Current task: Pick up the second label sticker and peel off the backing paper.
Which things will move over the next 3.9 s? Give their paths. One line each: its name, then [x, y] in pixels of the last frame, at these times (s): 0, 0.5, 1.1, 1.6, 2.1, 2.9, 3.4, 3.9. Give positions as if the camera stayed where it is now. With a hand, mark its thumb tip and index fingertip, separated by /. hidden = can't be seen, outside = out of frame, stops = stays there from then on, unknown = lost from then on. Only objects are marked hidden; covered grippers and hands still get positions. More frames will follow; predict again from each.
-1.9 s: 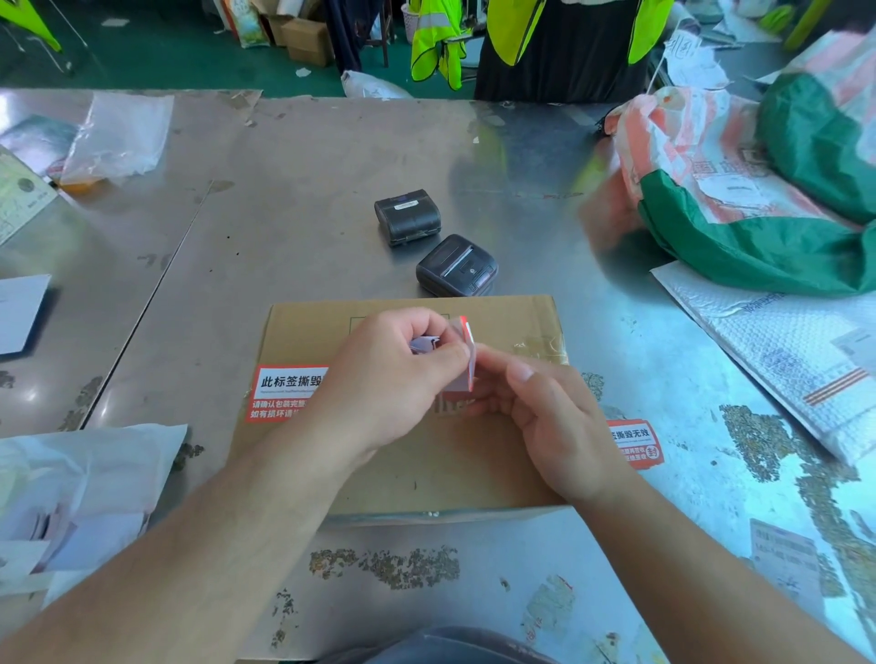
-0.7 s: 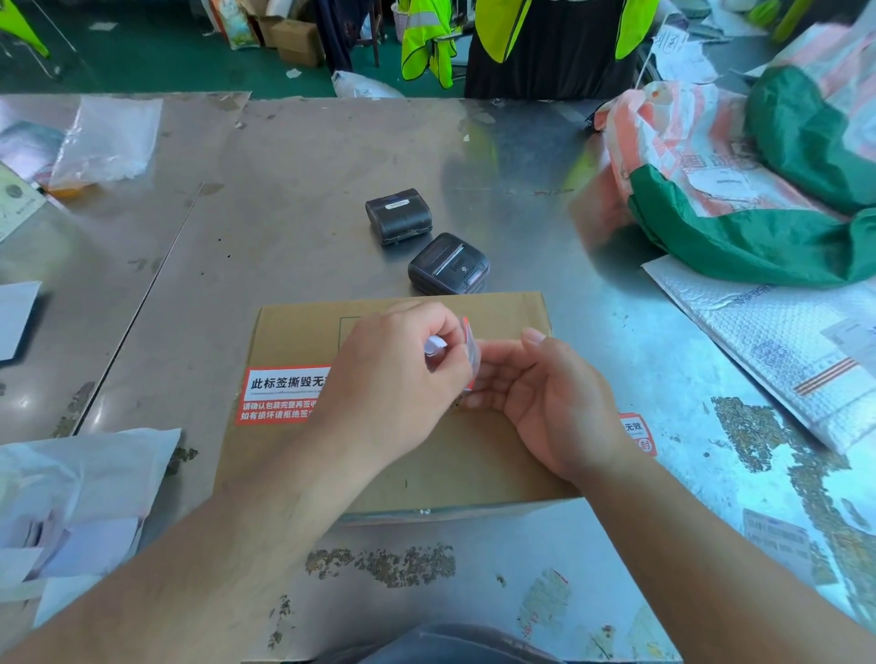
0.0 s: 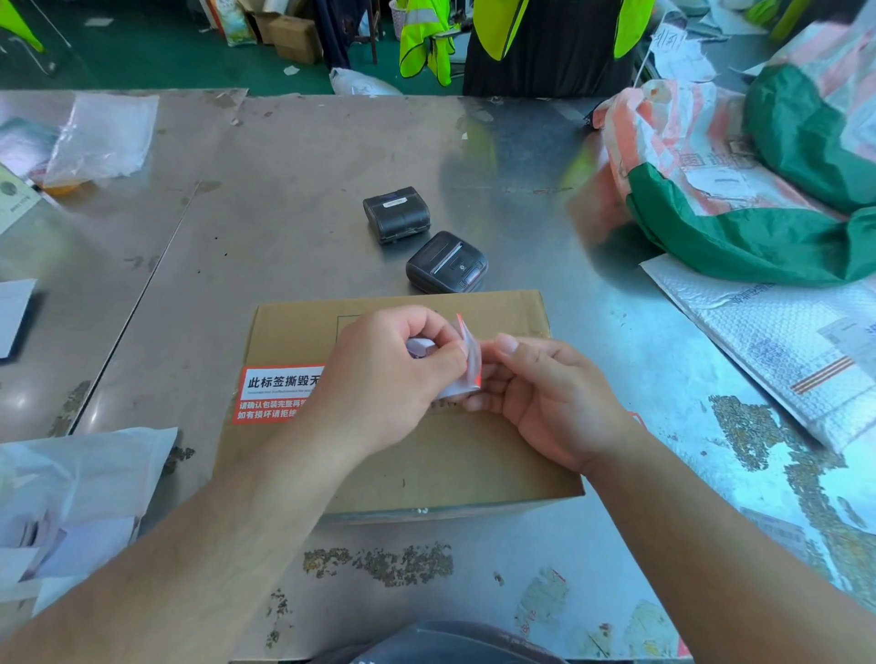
red and white label sticker: [469, 357] [472, 357] [469, 356] [467, 353] [468, 369] [487, 340] [485, 332] [489, 329]
white backing paper with red edge: hidden hidden hidden hidden hidden [441, 345] [409, 337] [374, 336]
left hand: [464, 346]/[457, 359] [467, 345]/[460, 358] [457, 344]/[452, 364] [453, 349]/[450, 358] [466, 369]/[454, 379] [428, 355]/[425, 364] [377, 352]/[358, 363] [323, 348]/[346, 311]
right hand: [494, 333]/[448, 348] [486, 348]/[451, 356] [482, 362]/[446, 363] [478, 359]/[476, 369] [465, 340]/[463, 368] [500, 326]/[493, 342] [518, 318]/[502, 325] [525, 313]/[508, 318]

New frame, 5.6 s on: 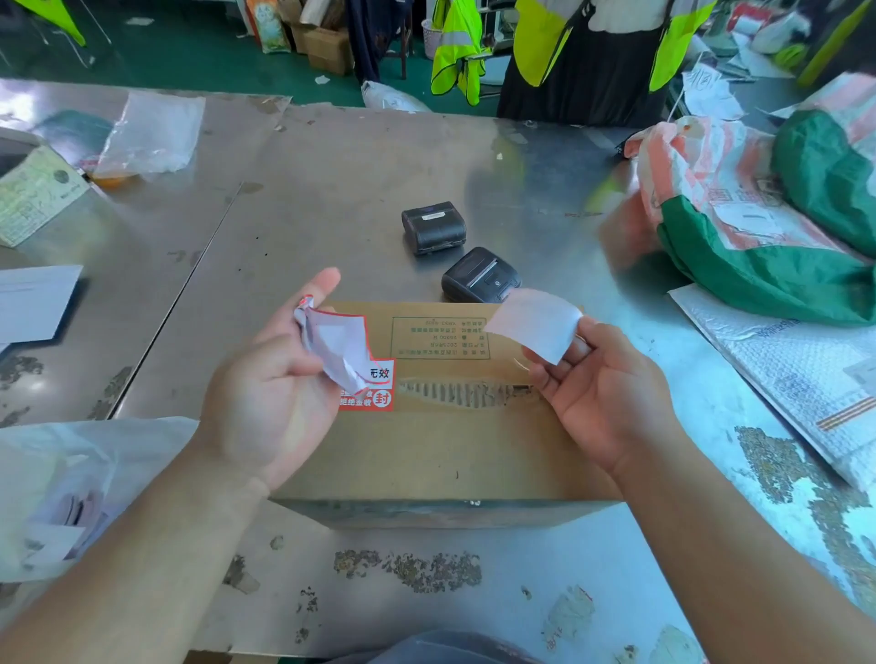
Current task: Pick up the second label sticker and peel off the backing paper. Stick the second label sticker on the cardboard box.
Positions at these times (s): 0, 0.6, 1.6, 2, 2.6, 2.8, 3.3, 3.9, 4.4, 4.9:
red and white label sticker: [534, 323] [477, 323] [429, 344] [370, 282] [407, 298] [424, 313] [446, 395] [451, 407] [444, 393] [442, 397]
white backing paper with red edge: [335, 348] [295, 332] [363, 365] [286, 315] [307, 337] [284, 320] [343, 374] [355, 377] [365, 364] [373, 366]
left hand: [338, 324]/[343, 271] [300, 324]/[323, 279] [396, 361]/[392, 339] [351, 283]/[355, 303] [360, 300]/[364, 298] [328, 288]/[352, 317] [388, 374]/[379, 401] [408, 380]/[400, 398] [408, 375]/[386, 385] [412, 374]/[368, 363]
right hand: [569, 321]/[550, 315] [504, 318]/[490, 318] [455, 347]/[459, 351] [444, 331]/[432, 351] [443, 319]/[435, 349] [460, 331]/[457, 361] [477, 386]/[495, 414] [483, 387]/[503, 416] [481, 378]/[505, 409] [479, 375]/[506, 406]

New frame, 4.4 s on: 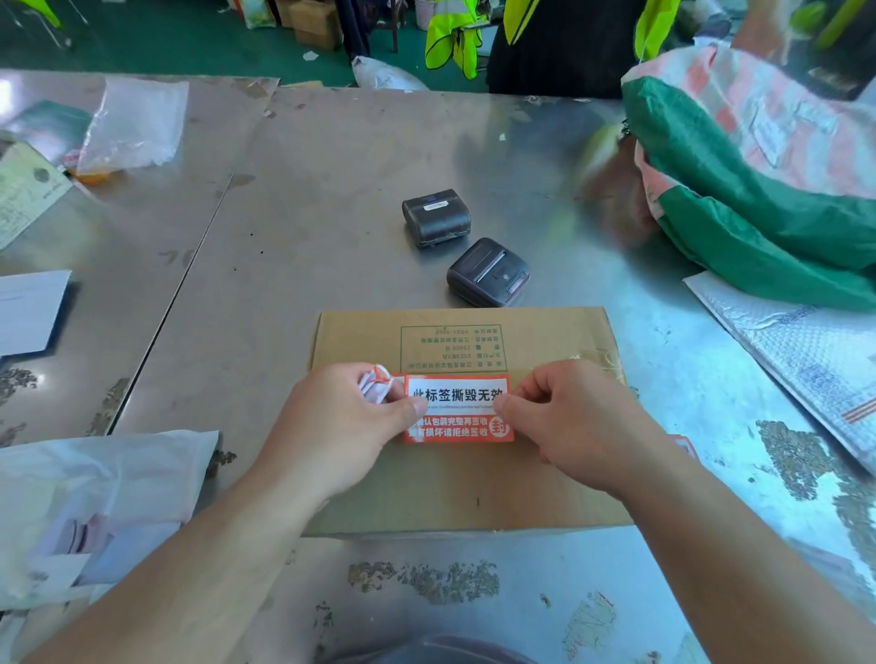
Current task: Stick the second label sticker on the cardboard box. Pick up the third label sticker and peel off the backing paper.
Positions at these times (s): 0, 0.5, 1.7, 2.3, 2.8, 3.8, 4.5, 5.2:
red and white label sticker: hidden hidden hidden hidden [697, 473] [661, 459] [731, 396] [484, 397]
white backing paper with red edge: [375, 385] [384, 386] [398, 385] [385, 395] [464, 405] [647, 428] [613, 436] [344, 544]
left hand: [422, 394]/[399, 406] [426, 393]/[378, 383] [427, 393]/[389, 371] [428, 412]/[390, 379] [596, 404]/[616, 382] [698, 425]/[709, 412] [606, 365]/[649, 311] [388, 381]/[426, 398]
right hand: [500, 395]/[528, 429] [497, 391]/[528, 424] [494, 394]/[515, 409] [508, 418]/[555, 412] [720, 422]/[737, 446] [680, 450]/[703, 455] [769, 377]/[762, 402] [516, 372]/[524, 403]

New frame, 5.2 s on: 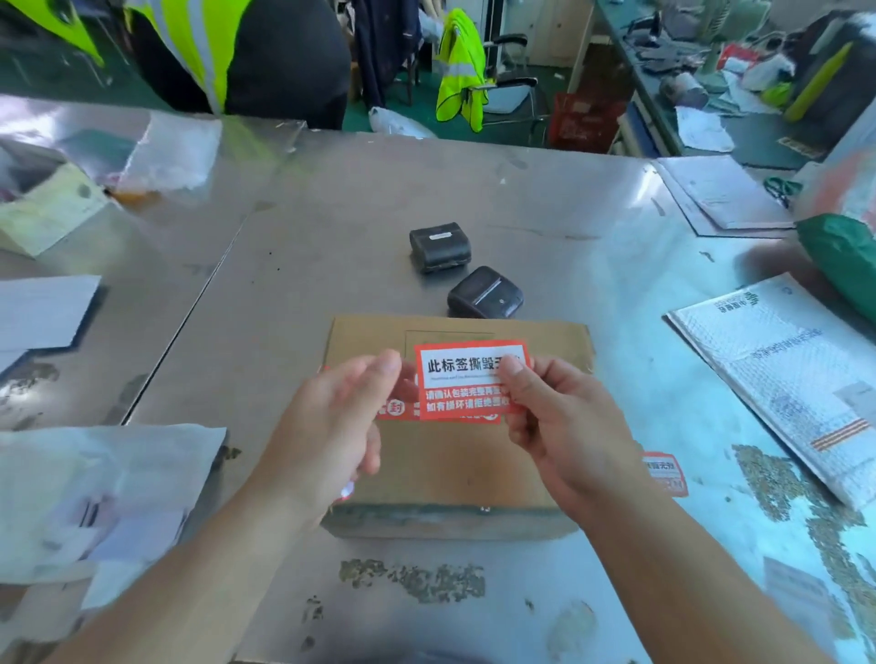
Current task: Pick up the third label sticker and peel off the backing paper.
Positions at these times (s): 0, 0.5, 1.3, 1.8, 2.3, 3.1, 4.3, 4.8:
red and white label sticker: [472, 381] [400, 380] [408, 384] [419, 375] [400, 361] [398, 377] [412, 380] [417, 378]
white backing paper with red edge: [348, 489] [278, 473] [284, 472] [304, 468] [313, 452] [315, 456] [302, 465] [335, 465]
left hand: [393, 354]/[423, 374] [354, 364]/[348, 385] [375, 371]/[361, 400] [387, 365]/[377, 395] [383, 349]/[397, 363] [391, 360]/[393, 365] [382, 387]/[400, 394] [410, 380]/[419, 384]
right hand: [500, 360]/[507, 386] [433, 360]/[435, 368] [453, 362]/[447, 393] [456, 366]/[468, 353] [452, 393]/[410, 356] [451, 416]/[401, 374] [455, 412]/[412, 373] [465, 418]/[415, 365]

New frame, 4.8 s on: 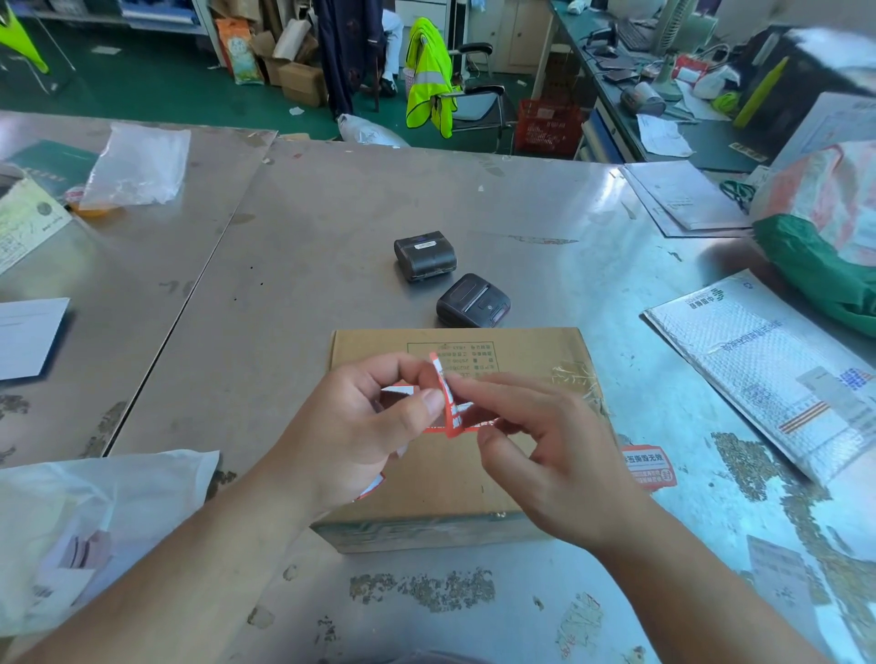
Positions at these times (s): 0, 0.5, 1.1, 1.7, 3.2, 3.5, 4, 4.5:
red and white label sticker: [441, 394] [456, 386] [466, 394] [471, 416] [475, 402] [530, 372] [535, 370] [552, 376]
white backing paper with red edge: [371, 486] hidden hidden hidden [391, 482] [377, 453] hidden hidden
white backing paper with red edge: hidden hidden hidden hidden [425, 395] [393, 376] [413, 381] hidden
left hand: [441, 398]/[442, 399] [457, 392]/[462, 404] [469, 393]/[462, 402] [468, 427]/[462, 429] [443, 398]/[420, 413] [361, 388]/[380, 352] [483, 372]/[473, 364] [524, 383]/[515, 388]
right hand: [490, 430]/[439, 381] [501, 430]/[443, 390] [509, 405]/[454, 387] [497, 377]/[453, 415] [505, 371]/[482, 405] [562, 358]/[537, 366] [572, 369]/[579, 382] [582, 373]/[587, 386]

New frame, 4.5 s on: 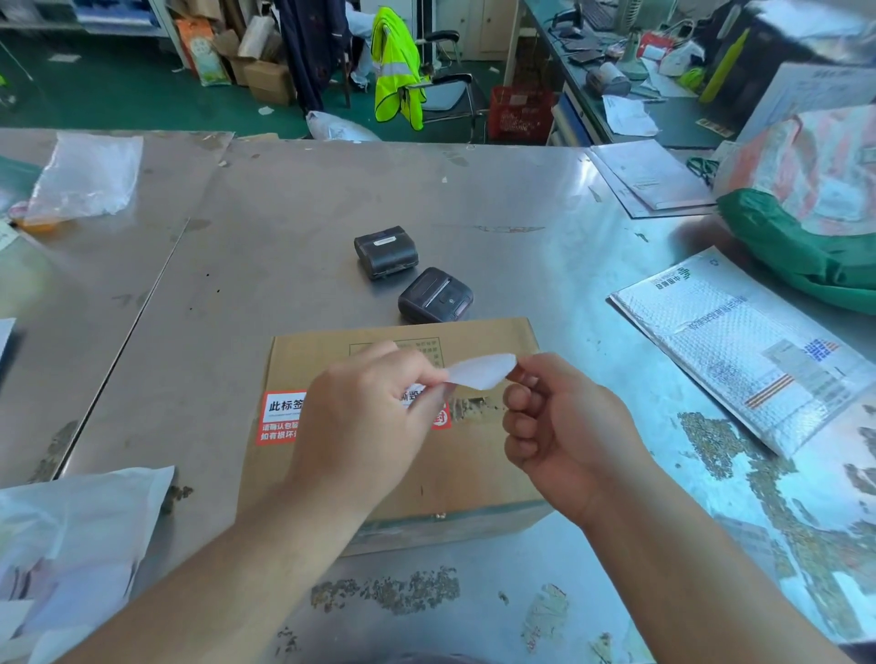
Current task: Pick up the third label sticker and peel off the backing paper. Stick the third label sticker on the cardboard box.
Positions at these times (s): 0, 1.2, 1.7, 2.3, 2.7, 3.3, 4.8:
red and white label sticker: [479, 371] [427, 326] [459, 337] [492, 364] [493, 373] [501, 384] [500, 397]
white backing paper with red edge: hidden [409, 465] [414, 473] [391, 484] [401, 479] [409, 483] hidden
white backing paper with red edge: hidden [357, 383] [369, 387] [393, 389] [397, 386] [403, 387] hidden
left hand: [449, 380]/[441, 386] [413, 331]/[417, 354] [416, 332]/[430, 354] [449, 358]/[450, 391] [453, 367]/[449, 397] [469, 380]/[454, 386] [474, 384]/[443, 351]
right hand: [513, 366]/[514, 379] [468, 368]/[456, 398] [497, 364]/[498, 392] [537, 367]/[539, 403] [539, 370]/[544, 404] [543, 371]/[549, 406] [534, 381]/[554, 406]

